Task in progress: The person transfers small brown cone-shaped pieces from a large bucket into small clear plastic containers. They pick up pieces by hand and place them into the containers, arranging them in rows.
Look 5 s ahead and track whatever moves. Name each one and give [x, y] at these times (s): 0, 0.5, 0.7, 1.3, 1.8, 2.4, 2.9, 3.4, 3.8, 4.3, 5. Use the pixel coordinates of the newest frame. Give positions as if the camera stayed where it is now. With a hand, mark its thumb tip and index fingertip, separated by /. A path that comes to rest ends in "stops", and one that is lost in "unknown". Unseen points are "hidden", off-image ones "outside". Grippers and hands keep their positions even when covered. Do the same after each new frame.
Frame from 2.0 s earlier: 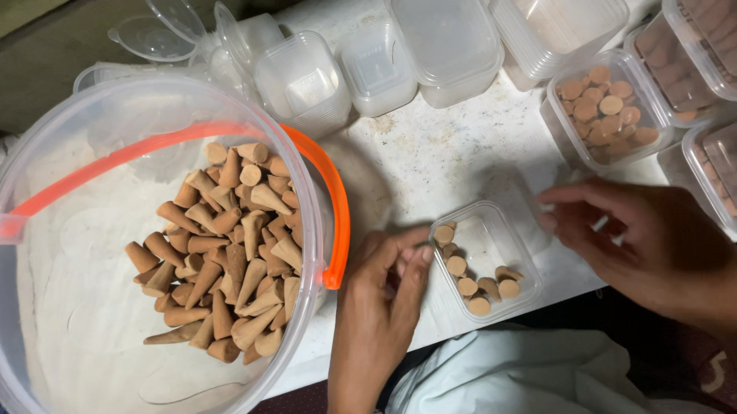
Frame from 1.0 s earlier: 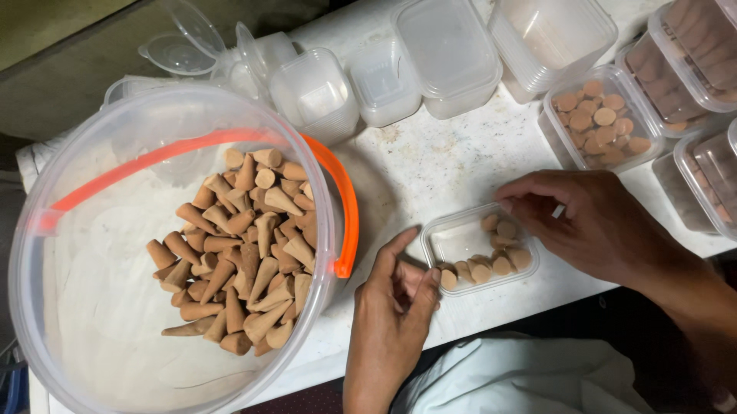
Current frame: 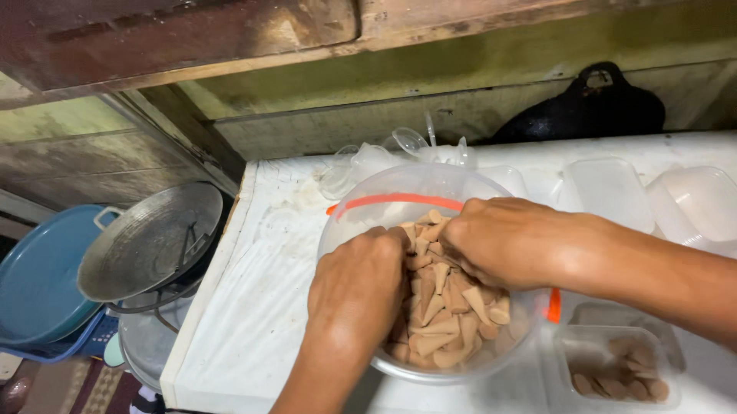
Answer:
small brown cone: hidden hidden [443, 266] [649, 323] [675, 342] [645, 339] [654, 340] [644, 337] [600, 360] hidden hidden
left hand: [383, 262]/[391, 266] [383, 262]/[392, 264] [400, 251]/[408, 244] [683, 327]/[685, 306] [659, 360]/[662, 331] [643, 342]/[649, 316] [613, 323]/[625, 313] [603, 327]/[614, 315] [569, 345]/[574, 323] [608, 363]/[609, 348] [565, 358]/[560, 328]
right hand: [487, 259]/[492, 268] [454, 259]/[451, 262] [469, 262]/[426, 279] [678, 321]/[661, 321] [712, 352]/[675, 334] [666, 375]/[657, 331] [664, 356]/[649, 327] [657, 362]/[646, 327] [609, 375]/[622, 382] [638, 372]/[617, 362] [601, 369]/[617, 382]

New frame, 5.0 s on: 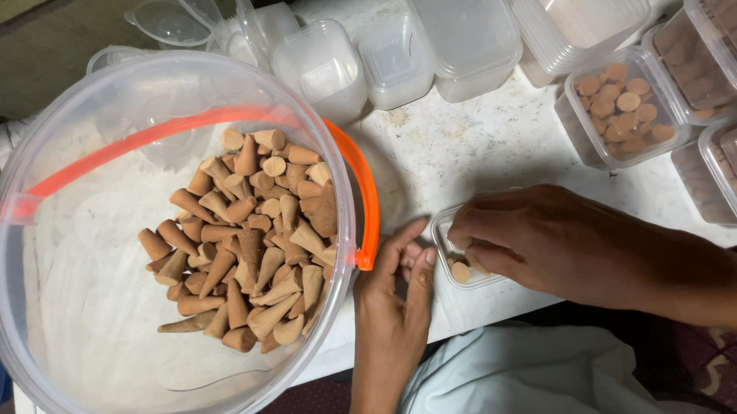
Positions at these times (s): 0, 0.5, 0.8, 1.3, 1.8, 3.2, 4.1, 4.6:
left hand: [432, 258]/[425, 221] [438, 268]/[428, 226] [439, 268]/[427, 226] [440, 270]/[428, 226] [440, 270]/[428, 226] [434, 273]/[425, 229] stops
right hand: [472, 252]/[488, 261] [465, 258]/[469, 272] [457, 260]/[477, 266] [453, 250]/[475, 261] [452, 255]/[476, 268] [464, 243]/[452, 237] [503, 218]/[516, 246] [510, 216]/[520, 252]

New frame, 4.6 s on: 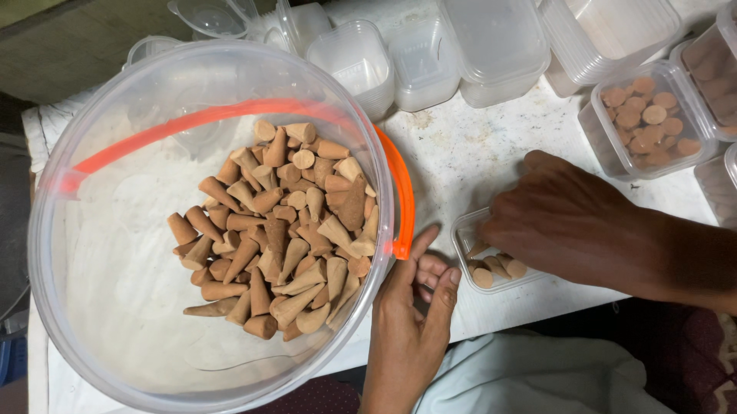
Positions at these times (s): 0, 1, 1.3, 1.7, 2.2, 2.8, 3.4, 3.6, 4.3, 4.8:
small brown cone: [478, 247] [494, 237] [495, 231] [486, 246] [476, 261] stops
left hand: [451, 274]/[436, 228] [472, 259]/[473, 243] [453, 252]/[456, 228] [460, 263]/[447, 220] stops
right hand: [530, 221]/[540, 257] [528, 239]/[492, 222] [521, 257]/[501, 231] [483, 266]/[503, 274] [472, 259]/[493, 270] [482, 255]/[495, 266] [472, 261]/[466, 257] [475, 259]/[477, 264] [478, 273]/[518, 274] [483, 259]/[506, 281]

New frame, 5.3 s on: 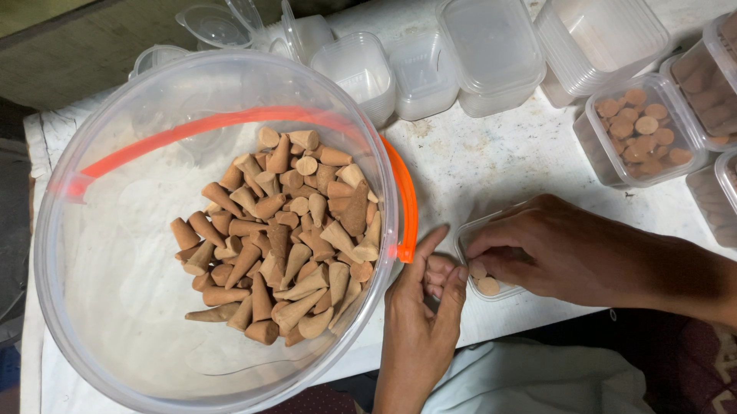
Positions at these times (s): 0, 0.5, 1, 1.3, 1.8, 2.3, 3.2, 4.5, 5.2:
small brown cone: hidden hidden hidden hidden hidden hidden hidden [257, 236] [522, 228]
left hand: [461, 273]/[448, 229] [460, 273]/[449, 229] [456, 273]/[443, 228] [455, 272]/[440, 228] [456, 273]/[439, 227] [453, 273]/[437, 227] [484, 383]/[487, 316] [195, 232]/[203, 237] [612, 313]/[631, 305]
right hand: [485, 263]/[509, 279] [483, 275]/[498, 284] [487, 257]/[518, 274] [485, 256]/[514, 274] [490, 269]/[510, 282] [478, 272]/[507, 282] [481, 213]/[496, 238] [277, 250]/[242, 270] [544, 238]/[526, 224]

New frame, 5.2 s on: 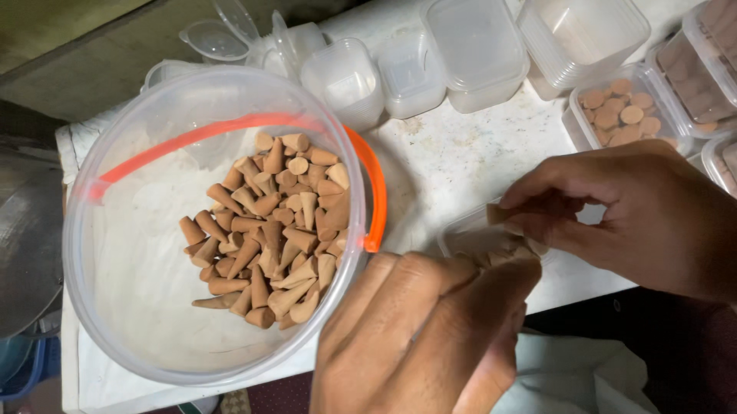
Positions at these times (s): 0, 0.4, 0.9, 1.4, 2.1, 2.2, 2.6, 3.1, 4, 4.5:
small brown cone: [497, 214] [493, 227] [463, 234] [459, 235] [459, 234] [459, 234] [459, 234] [461, 232] [473, 222] [473, 222]
left hand: [521, 277]/[532, 269] [445, 257]/[446, 229] [467, 254]/[452, 220] [463, 256]/[451, 218] [457, 252]/[453, 218] [458, 253]/[454, 217] [459, 254]/[449, 216] [457, 255]/[449, 216] [456, 242]/[459, 219] [450, 249]/[452, 224]
right hand: [517, 223]/[501, 210] [535, 251]/[495, 226] [504, 256]/[483, 251] [498, 252]/[492, 257] [491, 255]/[470, 256] [456, 220]/[483, 265] [510, 233]/[509, 226] [502, 253]/[481, 252] [503, 266]/[504, 256] [489, 253]/[499, 250]

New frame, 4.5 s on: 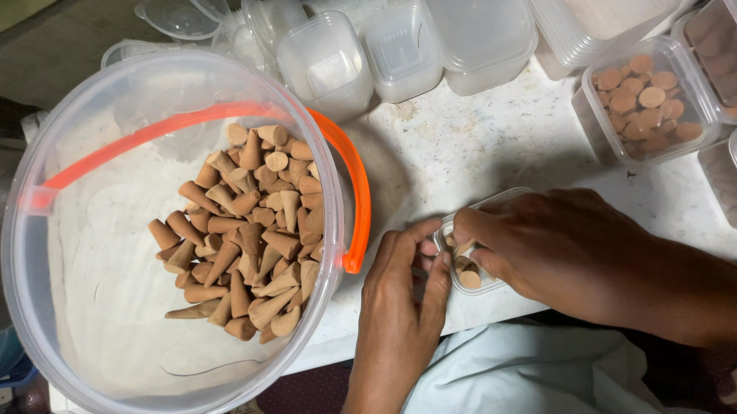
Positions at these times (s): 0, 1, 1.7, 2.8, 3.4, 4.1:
small tan cone: [464, 246] [457, 241] hidden [492, 240] stops
left hand: [441, 257]/[444, 227] [436, 263]/[434, 237] [463, 267]/[454, 233] [462, 268]/[456, 229] [468, 262]/[460, 220] [535, 234]/[528, 231]
right hand: [484, 257]/[496, 254] [467, 262]/[482, 247] [537, 251]/[534, 267] [531, 256]/[502, 257] [547, 240]/[541, 242] [571, 222]/[578, 225]

